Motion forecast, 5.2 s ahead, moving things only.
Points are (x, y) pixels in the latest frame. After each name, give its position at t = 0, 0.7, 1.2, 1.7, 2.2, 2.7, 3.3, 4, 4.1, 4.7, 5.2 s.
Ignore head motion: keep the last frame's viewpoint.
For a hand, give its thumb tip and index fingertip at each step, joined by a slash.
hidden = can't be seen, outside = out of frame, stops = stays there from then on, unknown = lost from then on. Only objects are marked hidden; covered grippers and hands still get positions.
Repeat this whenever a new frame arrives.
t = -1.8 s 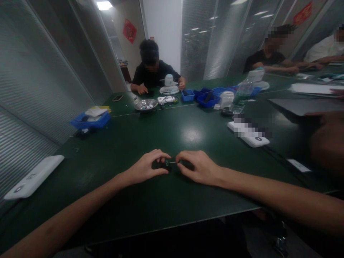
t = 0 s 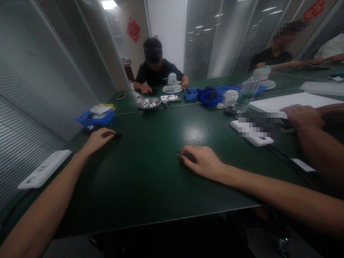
small black plastic shell: (118, 135) (118, 136) (118, 136) (119, 135) (118, 136) (119, 136) (130, 139) (164, 157) (165, 158) (166, 158) (167, 160)
left hand: (114, 137)/(115, 133) (111, 134)/(110, 134) (118, 134)/(117, 132) (119, 136)/(118, 134) (117, 137)/(117, 135) (118, 141)/(120, 136) (127, 143)/(131, 140) (167, 161)/(170, 158) (168, 161)/(170, 159) stops
right hand: (184, 158)/(183, 156) (184, 158)/(183, 156) (184, 158)/(183, 156) (184, 158)/(183, 157) (184, 158)/(183, 156) (184, 159)/(183, 156) (184, 159)/(182, 156) (182, 163)/(180, 159) (182, 163)/(179, 160) stops

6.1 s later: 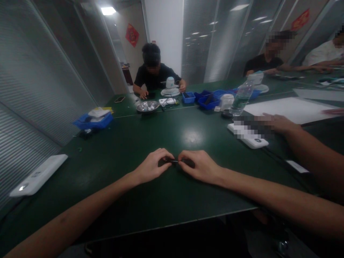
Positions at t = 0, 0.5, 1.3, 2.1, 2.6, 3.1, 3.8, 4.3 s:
small black plastic shell: (166, 162) (170, 164) (129, 137) (121, 136) stops
left hand: (172, 165)/(175, 162) (168, 165)/(174, 163) (109, 137)/(115, 131) (119, 137)/(119, 134) (114, 141)/(112, 141) (120, 137)/(118, 136) (121, 140)/(122, 138) (120, 139)/(120, 138)

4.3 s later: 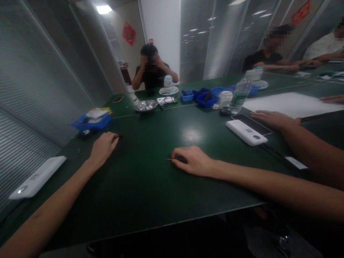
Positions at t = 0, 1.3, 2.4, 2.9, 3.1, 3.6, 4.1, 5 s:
small black plastic shell: (119, 136) (158, 160) (161, 165) (165, 169) (159, 161) (116, 138) stops
left hand: (118, 139)/(118, 138) (163, 163)/(164, 161) (165, 168)/(171, 165) (171, 175)/(171, 168) (162, 164)/(163, 161) (114, 141)/(118, 138) (110, 139)/(115, 137) (114, 139)/(113, 139)

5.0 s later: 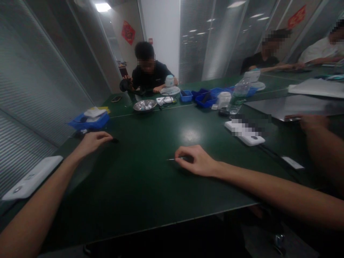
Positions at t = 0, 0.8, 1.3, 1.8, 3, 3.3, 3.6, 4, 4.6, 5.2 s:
small black-handled screwdriver: (183, 158) (183, 159) (183, 159) (182, 160) (181, 157) (180, 160) (179, 161) (175, 162) (178, 159) (180, 159)
small black plastic shell: (114, 140) (115, 140) (116, 140) hidden (135, 144) (160, 160) (158, 161) (160, 163) (160, 163) (113, 139)
right hand: (178, 161)/(177, 160) (178, 161)/(177, 160) (178, 162)/(177, 161) (177, 163)/(177, 162) (176, 161)/(176, 158) (177, 163)/(175, 159) (175, 164)/(173, 161) (172, 166)/(169, 163) (175, 163)/(172, 159) (176, 164)/(174, 159)

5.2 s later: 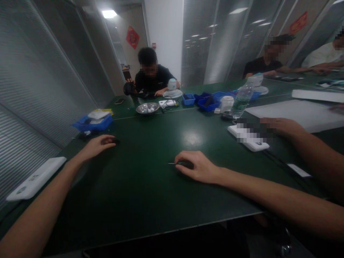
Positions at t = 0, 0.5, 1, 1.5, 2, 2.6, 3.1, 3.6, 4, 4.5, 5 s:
small black plastic shell: (116, 141) (115, 142) (115, 142) (115, 142) (116, 142) (116, 141) (117, 141) (116, 142) (162, 160) (163, 163) (164, 166)
left hand: (114, 145)/(113, 140) (108, 142)/(106, 140) (110, 137)/(109, 137) (114, 139)/(112, 136) (117, 142)/(114, 139) (116, 141)/(117, 141) (113, 145)/(118, 141) (118, 145)/(118, 143) (161, 162)/(159, 163) (166, 168)/(170, 161) (166, 166)/(171, 161)

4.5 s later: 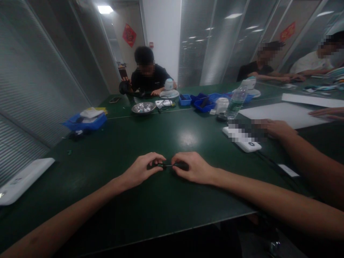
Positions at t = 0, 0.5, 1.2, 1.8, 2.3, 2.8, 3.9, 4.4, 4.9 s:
small black plastic shell: (159, 165) (160, 168) (160, 170) (111, 140) stops
left hand: (162, 170)/(165, 162) (161, 168)/(166, 162) (158, 172)/(165, 168) (106, 141)/(107, 136) (103, 146)/(104, 143) (104, 139)/(101, 139) (113, 140)/(111, 139) (111, 141)/(109, 141) (114, 145)/(113, 146)

